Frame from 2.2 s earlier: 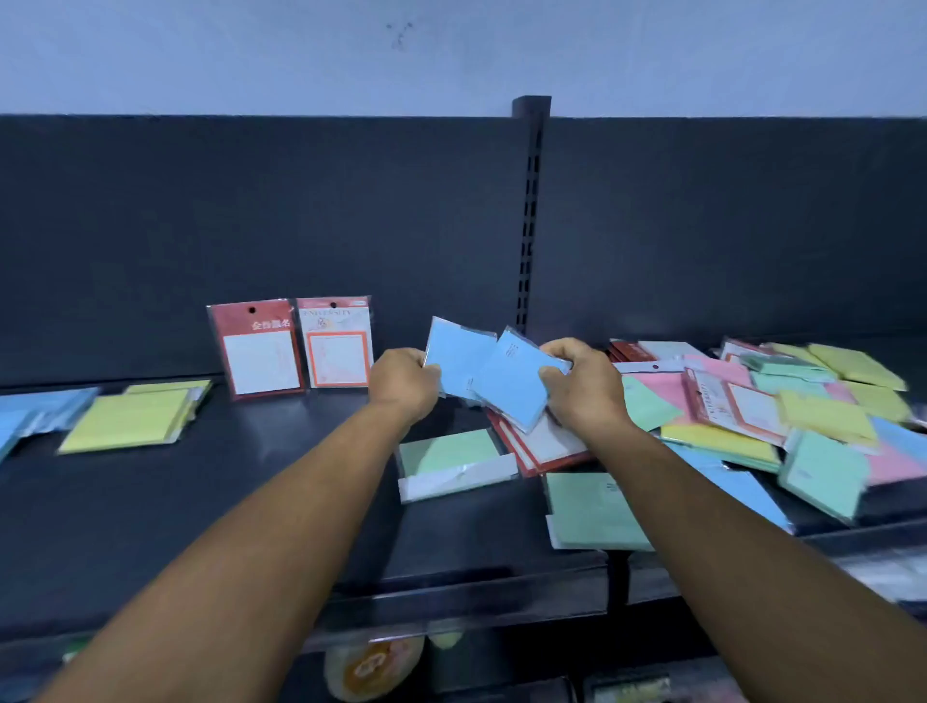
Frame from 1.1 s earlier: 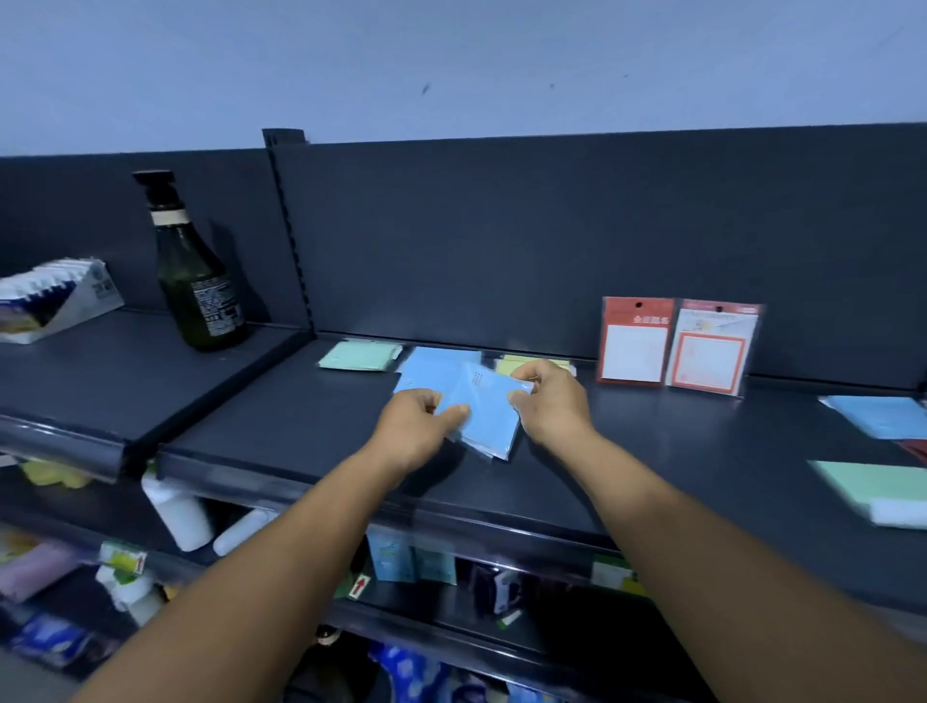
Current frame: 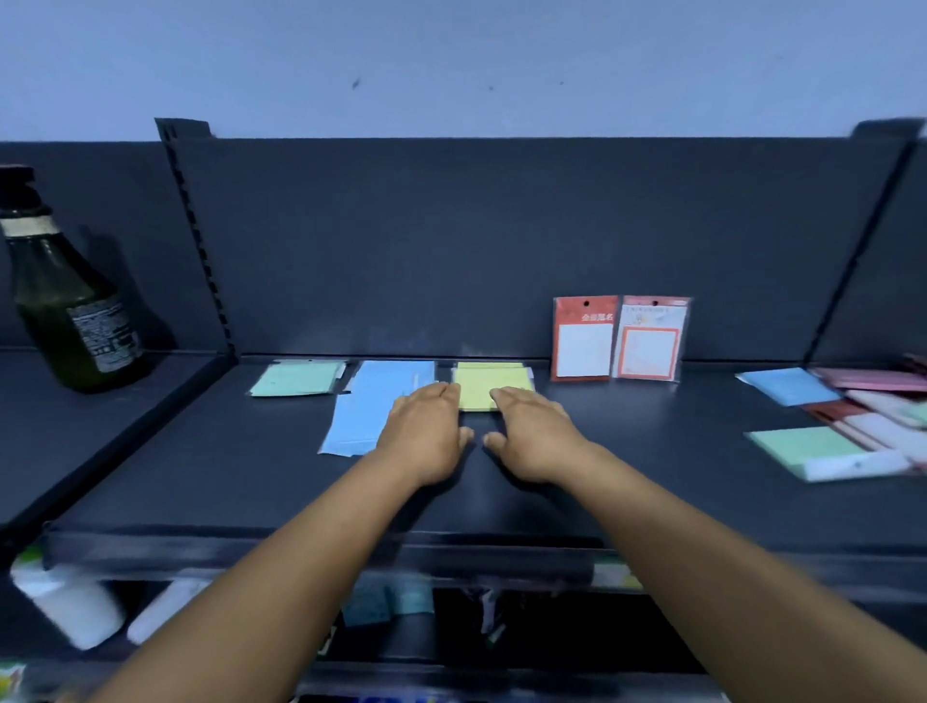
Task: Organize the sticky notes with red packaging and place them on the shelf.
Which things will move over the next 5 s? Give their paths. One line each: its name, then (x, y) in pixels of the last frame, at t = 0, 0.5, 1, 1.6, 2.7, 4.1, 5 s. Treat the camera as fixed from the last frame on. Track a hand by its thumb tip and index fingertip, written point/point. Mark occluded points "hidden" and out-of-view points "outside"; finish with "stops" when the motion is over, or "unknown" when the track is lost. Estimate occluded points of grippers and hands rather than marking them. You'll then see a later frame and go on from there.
green sticky note pack with white header: (823, 452) (823, 452) (823, 452) (831, 433) (892, 409) (416, 408) (270, 388)
left hand: (470, 421)/(455, 372) (671, 448)/(640, 390) (836, 451)/(790, 416) (835, 422)/(828, 409) (863, 402)/(858, 386) (379, 409)/(361, 421) (260, 400)/(247, 399)
right hand: (481, 429)/(492, 383) (675, 448)/(684, 397) (879, 446)/(871, 409) outside/(925, 410) outside (470, 385)/(450, 385) (314, 400)/(304, 394)

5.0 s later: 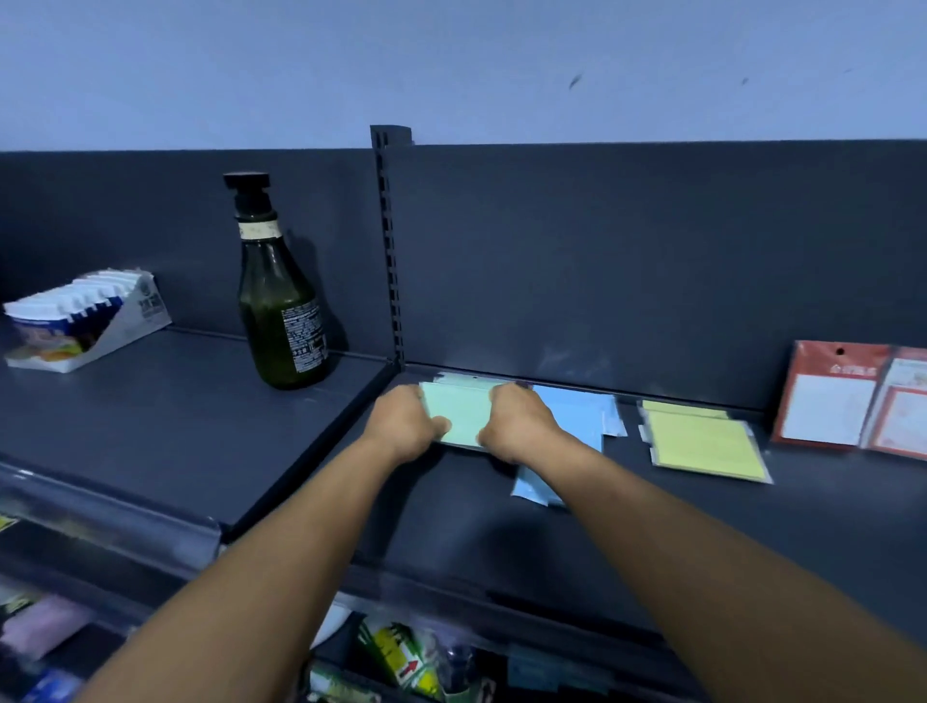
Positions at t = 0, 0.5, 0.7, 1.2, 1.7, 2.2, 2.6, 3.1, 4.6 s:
left hand: (444, 422)/(429, 418) (449, 408)/(429, 382) (481, 403)/(463, 356) (699, 466)/(674, 401) outside outside outside outside outside
right hand: (500, 431)/(497, 425) (477, 420)/(491, 403) (502, 412)/(527, 369) (718, 477)/(745, 431) outside outside outside outside outside

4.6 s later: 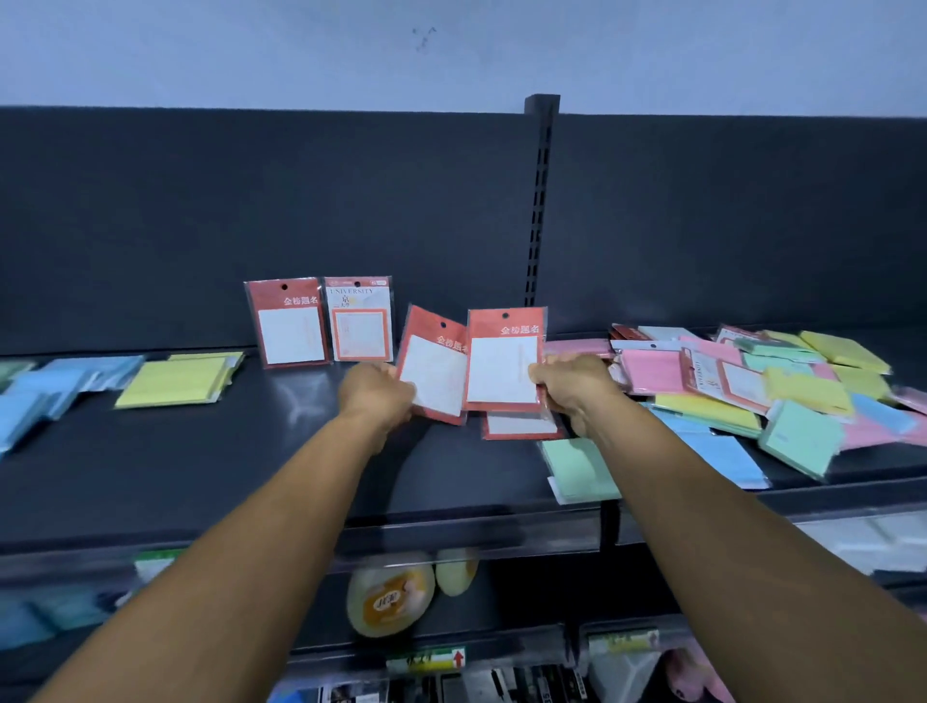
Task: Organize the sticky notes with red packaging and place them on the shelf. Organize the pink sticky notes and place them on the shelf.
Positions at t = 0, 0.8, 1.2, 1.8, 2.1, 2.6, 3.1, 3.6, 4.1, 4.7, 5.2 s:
red-packaged white note pack: (436, 365) (246, 346) hidden hidden hidden hidden hidden hidden hidden hidden hidden
red-packaged white note pack: (505, 359) (296, 351) (286, 345) (281, 330) stops
wide blue sticky note pack: (501, 358) (501, 358) (501, 358) (501, 358) (501, 358) (501, 358) (501, 358) (481, 358) (478, 365) (437, 342) (300, 383)
wide pink sticky note pack: (578, 348) (578, 348) (578, 348) (578, 348) (578, 348) (578, 348) (578, 348) (526, 362) (510, 375) (494, 351) (390, 372)
left hand: (404, 393)/(407, 389) (248, 380)/(259, 378) (262, 369)/(248, 364) (267, 361)/(243, 327) (312, 381)/(294, 333) (466, 413)/(449, 367) (515, 382)/(501, 356) (486, 358)/(470, 372) (474, 372)/(455, 338) (413, 337)/(416, 326) (260, 372)/(262, 360)
right hand: (536, 377)/(531, 376) (333, 364)/(332, 367) (313, 365)/(319, 351) (307, 354)/(331, 335) (330, 374)/(357, 337) (476, 403)/(495, 385) (553, 376)/(571, 344) (533, 368)/(532, 386) (516, 378)/(535, 341) (527, 331)/(517, 329) (422, 345)/(410, 343)

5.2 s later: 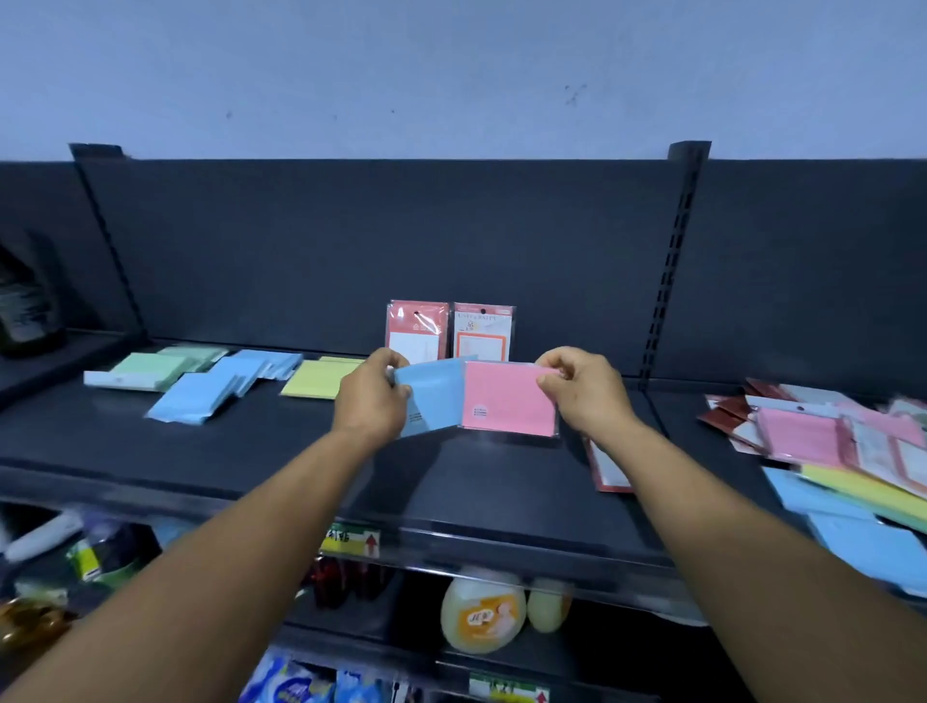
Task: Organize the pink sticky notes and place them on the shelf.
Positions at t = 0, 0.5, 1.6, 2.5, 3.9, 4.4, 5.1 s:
red-packaged white note pack: (608, 467) (608, 467) (608, 467) (608, 467) (618, 454) (636, 442) (777, 425)
wide blue sticky note pack: (430, 396) (267, 405) (190, 399) (179, 410) stops
wide pink sticky note pack: (510, 397) (344, 404) (244, 405) (522, 369) (575, 376) stops
orange-bordered University note pack: (888, 457) (888, 457) (888, 457) (888, 457) (888, 457) (888, 457) (832, 453)
left hand: (400, 382)/(403, 372) (237, 392)/(243, 379) (202, 392)/(207, 368) (488, 389)/(494, 365) (615, 460)/(582, 452) (618, 466)/(605, 467) (757, 438)/(742, 419)
right hand: (544, 375)/(533, 372) (376, 379)/(367, 378) (279, 375)/(268, 377) (553, 375)/(552, 379) (602, 463)/(663, 451) (672, 442)/(677, 416) (879, 447)/(882, 434)

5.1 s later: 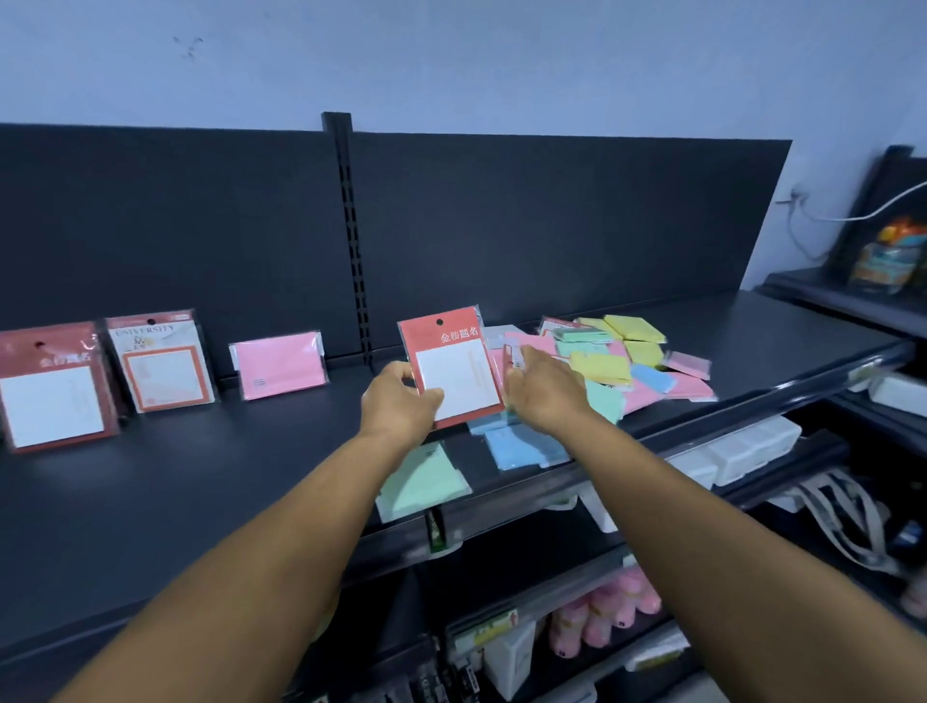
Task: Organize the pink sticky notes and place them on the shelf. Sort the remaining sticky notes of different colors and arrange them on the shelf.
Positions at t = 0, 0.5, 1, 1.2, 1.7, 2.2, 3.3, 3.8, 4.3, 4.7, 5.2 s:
red-packaged white note pack: (452, 368) (420, 369) (393, 381) (364, 372) (192, 392) (50, 420) (50, 389) stops
orange-bordered University note pack: (498, 378) (482, 381) (468, 383) (434, 351) (279, 358) (155, 391) (159, 370) stops
pink sticky note pack with white header: (424, 375) (424, 375) (424, 375) (424, 375) (424, 375) (424, 375) (424, 375) (424, 375) (424, 375) (441, 372) (441, 363)
square pink sticky note pack: hidden hidden hidden hidden (532, 353) (532, 353) (532, 353) (532, 353) (532, 353) (529, 345) (500, 352)
left hand: (435, 385)/(425, 372) (406, 386)/(397, 374) (373, 399)/(370, 387) (342, 394)/(337, 383) (153, 422)/(150, 404) outside (93, 428)/(76, 379) (277, 421)/(260, 361) (419, 395)/(396, 365) (443, 382)/(402, 370) (434, 377)/(397, 360)
right hand: (515, 365)/(521, 354) (505, 375)/(489, 346) (479, 362)/(475, 361) (462, 338)/(458, 342) (325, 360)/(316, 355) (204, 392)/(199, 390) (166, 399)/(196, 348) (290, 417)/(325, 361) (457, 387)/(474, 355) (504, 367)/(513, 356) (499, 356)/(524, 344)

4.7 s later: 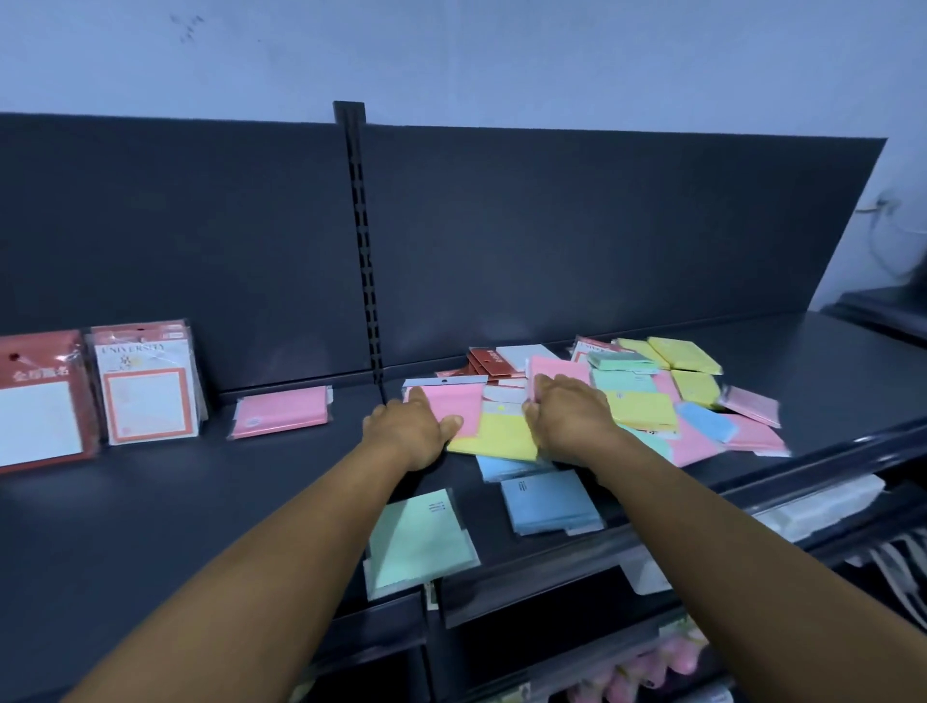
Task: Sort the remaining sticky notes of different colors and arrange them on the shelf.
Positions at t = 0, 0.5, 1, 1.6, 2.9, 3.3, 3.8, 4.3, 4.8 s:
pink sticky note pack with white header: (453, 404) (450, 395) (399, 386) (252, 419) (240, 437) stops
square pink sticky note pack: (559, 373) (525, 377) (478, 348) (315, 404) (287, 424) stops
square green sticky note pack: (417, 542) (417, 542) (417, 542) (417, 542) (417, 542) (444, 532) (463, 515) (457, 525) (432, 498)
square blue sticky note pack: (549, 503) (549, 503) (549, 503) (549, 503) hidden hidden (521, 514) (509, 489) (497, 470)
left hand: (456, 413)/(412, 395) (446, 406)/(406, 383) (370, 393)/(364, 390) (241, 420)/(222, 422) (432, 533)/(400, 458) (447, 542)/(410, 504) (473, 523)/(402, 453) (442, 527)/(409, 537) (399, 497)/(398, 516)
right hand: (529, 400)/(539, 385) (523, 384)/(554, 371) (507, 334)/(509, 348) (340, 391)/(349, 401) (433, 486)/(441, 434) (516, 532)/(514, 526) (518, 513)/(560, 500) (525, 488)/(536, 446) (535, 447)/(521, 420)

